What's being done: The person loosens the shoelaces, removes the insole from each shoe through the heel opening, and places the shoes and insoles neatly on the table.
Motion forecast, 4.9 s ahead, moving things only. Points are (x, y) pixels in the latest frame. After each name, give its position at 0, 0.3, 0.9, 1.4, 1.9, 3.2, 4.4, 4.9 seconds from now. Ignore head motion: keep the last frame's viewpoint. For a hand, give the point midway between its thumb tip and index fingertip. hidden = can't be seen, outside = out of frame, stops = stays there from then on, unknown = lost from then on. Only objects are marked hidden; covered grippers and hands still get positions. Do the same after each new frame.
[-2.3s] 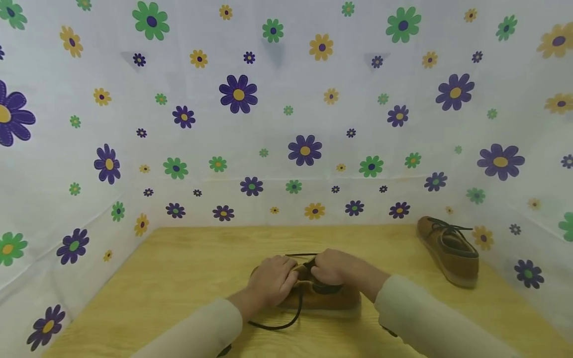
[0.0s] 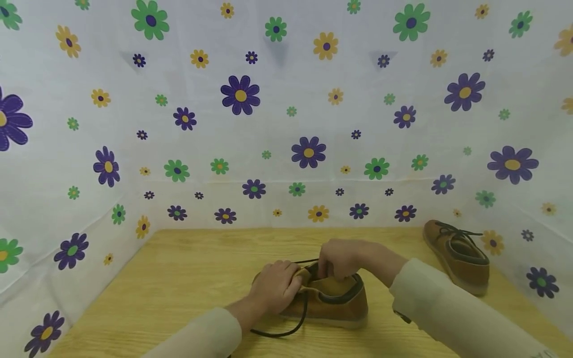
tan insole: (329, 285) (330, 285) (330, 283) (333, 282) (333, 281) (346, 277) (388, 251) (364, 237)
right hand: (320, 270) (317, 264) (320, 262) (326, 258) (330, 257) (342, 259) (384, 228) (360, 224)

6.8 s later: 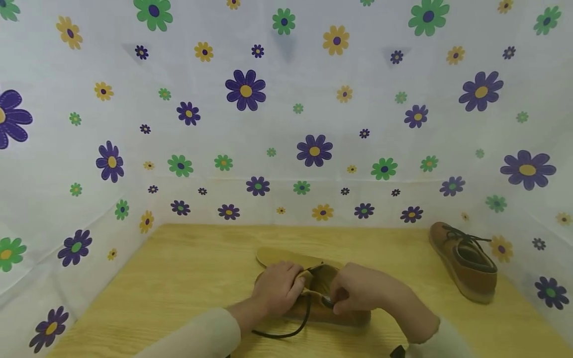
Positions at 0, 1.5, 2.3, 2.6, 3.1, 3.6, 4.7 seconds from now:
brown leather shoe with dark laces: (315, 300) (321, 299) (351, 298) (360, 294) (376, 281) (385, 274) (403, 265)
tan insole: (300, 260) (305, 263) (268, 266) (230, 276) (231, 276) (222, 274) (199, 268)
left hand: (294, 266) (288, 257) (253, 263) (225, 262) (236, 264) (224, 274) (205, 268)
right hand: (323, 302) (331, 301) (361, 296) (365, 291) (374, 275) (380, 268) (391, 260)

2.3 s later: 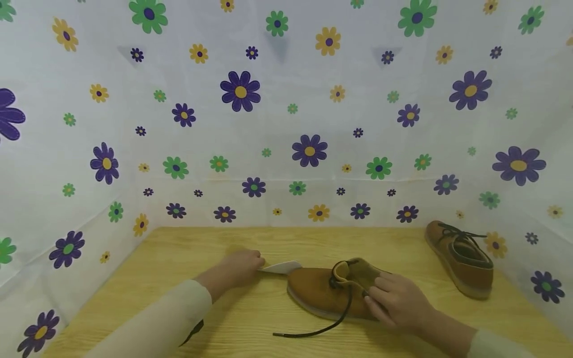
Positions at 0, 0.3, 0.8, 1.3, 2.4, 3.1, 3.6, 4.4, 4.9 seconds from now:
brown leather shoe with dark laces: (347, 295) (357, 292) (373, 279) (382, 272) (400, 263) (415, 258) (429, 257) stops
tan insole: (264, 267) (226, 278) (226, 277) (217, 276) (194, 270) (173, 265) (161, 266) (153, 261) (150, 262)
left hand: (249, 265) (220, 264) (232, 265) (219, 276) (201, 270) (180, 265) (170, 264) (159, 265) (158, 265)
right hand: (357, 293) (362, 288) (371, 273) (376, 266) (387, 258) (398, 253) (408, 253) (362, 247) (402, 224)

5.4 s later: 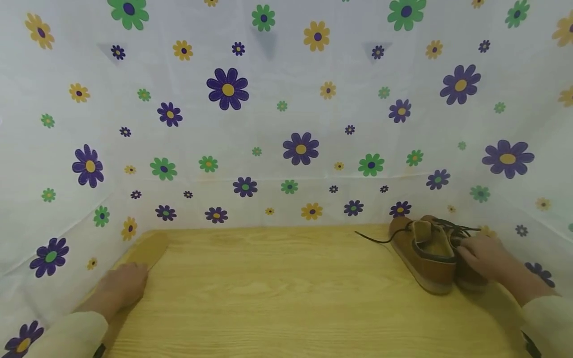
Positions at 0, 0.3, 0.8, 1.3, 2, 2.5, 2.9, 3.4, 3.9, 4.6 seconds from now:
brown leather shoe with dark laces: (464, 252) (464, 251) (468, 236) (457, 220) (397, 224) (367, 249) (345, 267) (321, 285) (315, 296) (313, 297)
left hand: (143, 270) (146, 264) (161, 255) (168, 250) (191, 249) (214, 254) (227, 256) (243, 260) (256, 266) (283, 266)
right hand: (438, 247) (440, 252) (449, 239) (437, 225) (384, 234) (357, 259) (337, 276) (305, 295) (328, 270) (318, 277)

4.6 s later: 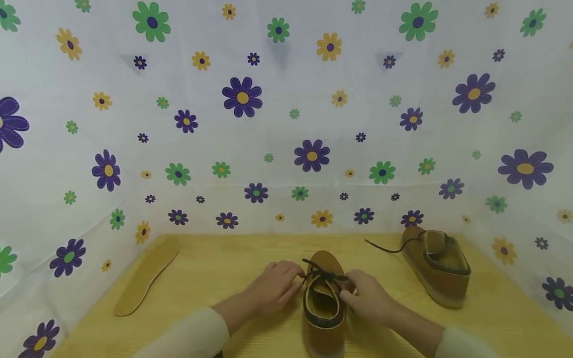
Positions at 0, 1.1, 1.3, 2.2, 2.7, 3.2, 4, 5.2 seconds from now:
left hand: (293, 272) (293, 274) (293, 277) (290, 276) (288, 278) (286, 279) (286, 284) (287, 285)
right hand: (329, 284) (330, 284) (334, 284) (333, 285) (339, 286) (340, 286) (343, 291) (343, 291)

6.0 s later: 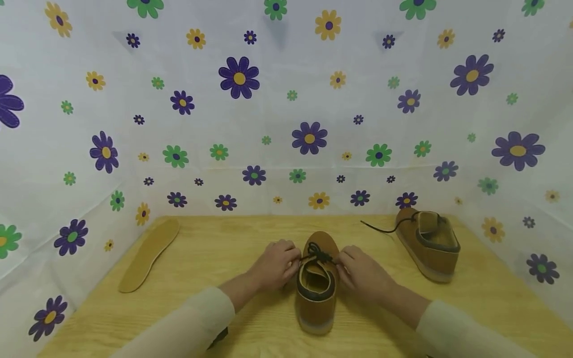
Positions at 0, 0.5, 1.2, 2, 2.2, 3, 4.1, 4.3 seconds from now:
left hand: (290, 256) (287, 259) (286, 260) (285, 262) (283, 265) (283, 265) (285, 267) (288, 261)
right hand: (324, 260) (328, 261) (331, 265) (337, 271) (337, 272) (341, 279) (344, 283) (339, 278)

